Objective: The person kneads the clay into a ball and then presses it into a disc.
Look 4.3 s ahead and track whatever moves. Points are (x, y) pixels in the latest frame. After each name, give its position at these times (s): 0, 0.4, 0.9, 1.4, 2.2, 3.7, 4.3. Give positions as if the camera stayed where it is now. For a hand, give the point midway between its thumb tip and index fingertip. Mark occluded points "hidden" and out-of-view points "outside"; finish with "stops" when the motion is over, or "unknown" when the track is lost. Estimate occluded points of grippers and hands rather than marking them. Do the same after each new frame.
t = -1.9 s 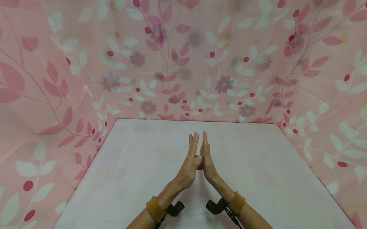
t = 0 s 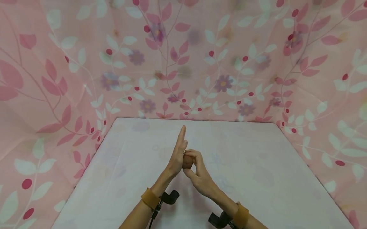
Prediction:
brown clay ball: (187, 162) (185, 162) (191, 158) (205, 148) (227, 143) (233, 160) (232, 160)
left hand: (184, 133) (182, 133) (182, 133) (187, 141) (181, 152) (177, 152) (176, 153)
right hand: (183, 163) (182, 163) (188, 159) (204, 148) (226, 143) (232, 159) (232, 155)

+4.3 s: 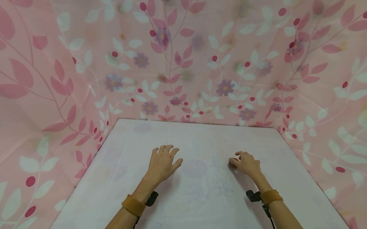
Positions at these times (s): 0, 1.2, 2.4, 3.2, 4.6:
right hand: (233, 158) (224, 158) (222, 154) (221, 153) (218, 153)

